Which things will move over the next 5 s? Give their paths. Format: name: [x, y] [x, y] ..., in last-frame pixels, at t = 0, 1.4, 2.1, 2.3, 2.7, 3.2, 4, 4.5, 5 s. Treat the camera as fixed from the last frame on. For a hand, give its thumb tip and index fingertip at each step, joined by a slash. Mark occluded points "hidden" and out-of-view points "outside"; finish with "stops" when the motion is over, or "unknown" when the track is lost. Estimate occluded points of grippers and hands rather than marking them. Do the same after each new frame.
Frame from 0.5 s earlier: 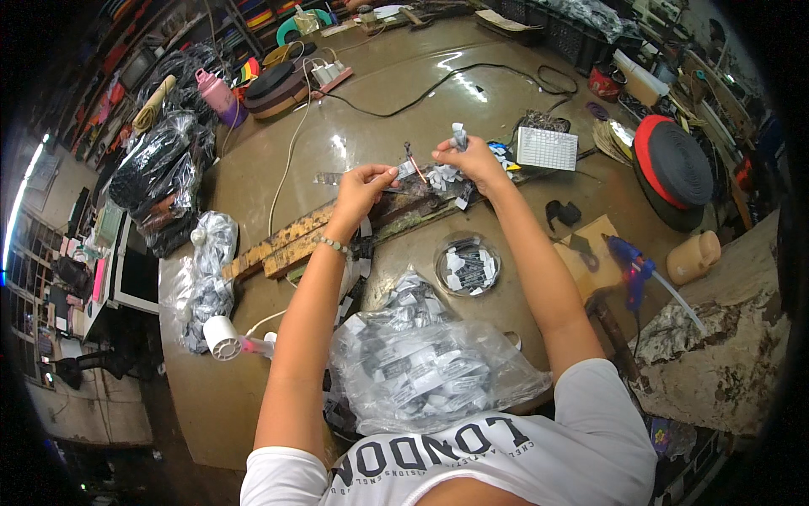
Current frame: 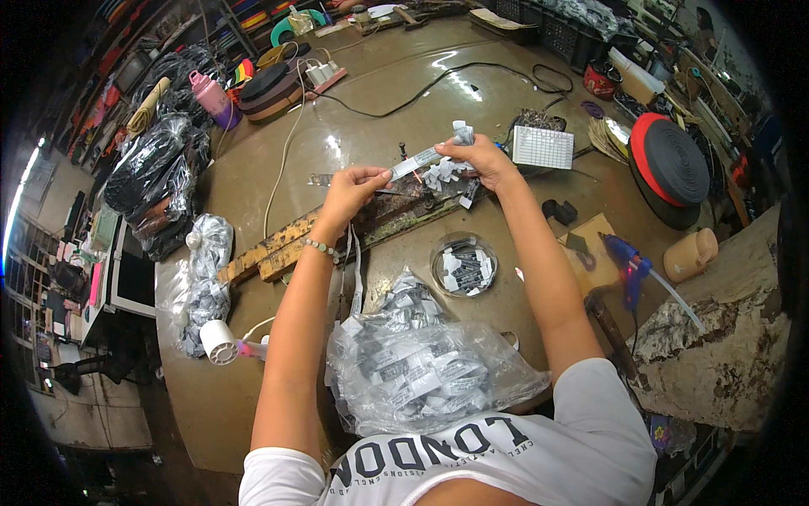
bunch of cut labels: [463, 134] [436, 144] [445, 133] [443, 136] [467, 135] [460, 142] [437, 147] [443, 136] [459, 137]
right hand: [437, 147]/[444, 149] [418, 160]/[419, 166] [421, 149]/[429, 156] [420, 150]/[425, 155] [443, 148]/[448, 151] [442, 159]/[447, 162] [420, 163]/[421, 168] [419, 153]/[426, 158] [435, 155]/[440, 158]

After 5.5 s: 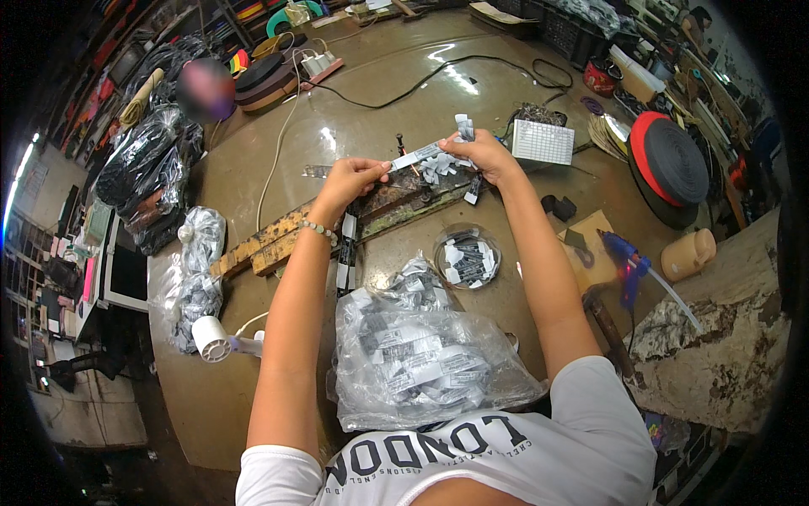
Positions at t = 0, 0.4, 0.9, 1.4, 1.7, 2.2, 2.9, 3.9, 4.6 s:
long printed label strip: [411, 158] [397, 173] [324, 292] [324, 292] [324, 292] [324, 292] [324, 292] [324, 292] [331, 301]
bunch of cut labels: [464, 128] [477, 124] [437, 129] [423, 200] [413, 204] [417, 224] [423, 268] [484, 229] [468, 238]
left hand: [387, 166]/[389, 170] [387, 178]/[389, 181] [389, 182]/[394, 184] [407, 224]/[416, 220] [406, 227]/[410, 226] [410, 255]/[419, 246] [400, 262]/[416, 266] [345, 229]/[359, 220] [341, 265]/[355, 247]
right hand: [441, 145]/[444, 148] [448, 138]/[453, 140] [410, 138]/[402, 148] [401, 192]/[382, 194] [393, 189]/[385, 195] [390, 318]/[370, 292] [409, 352]/[394, 349] [477, 241]/[486, 220] [461, 236]/[466, 220]

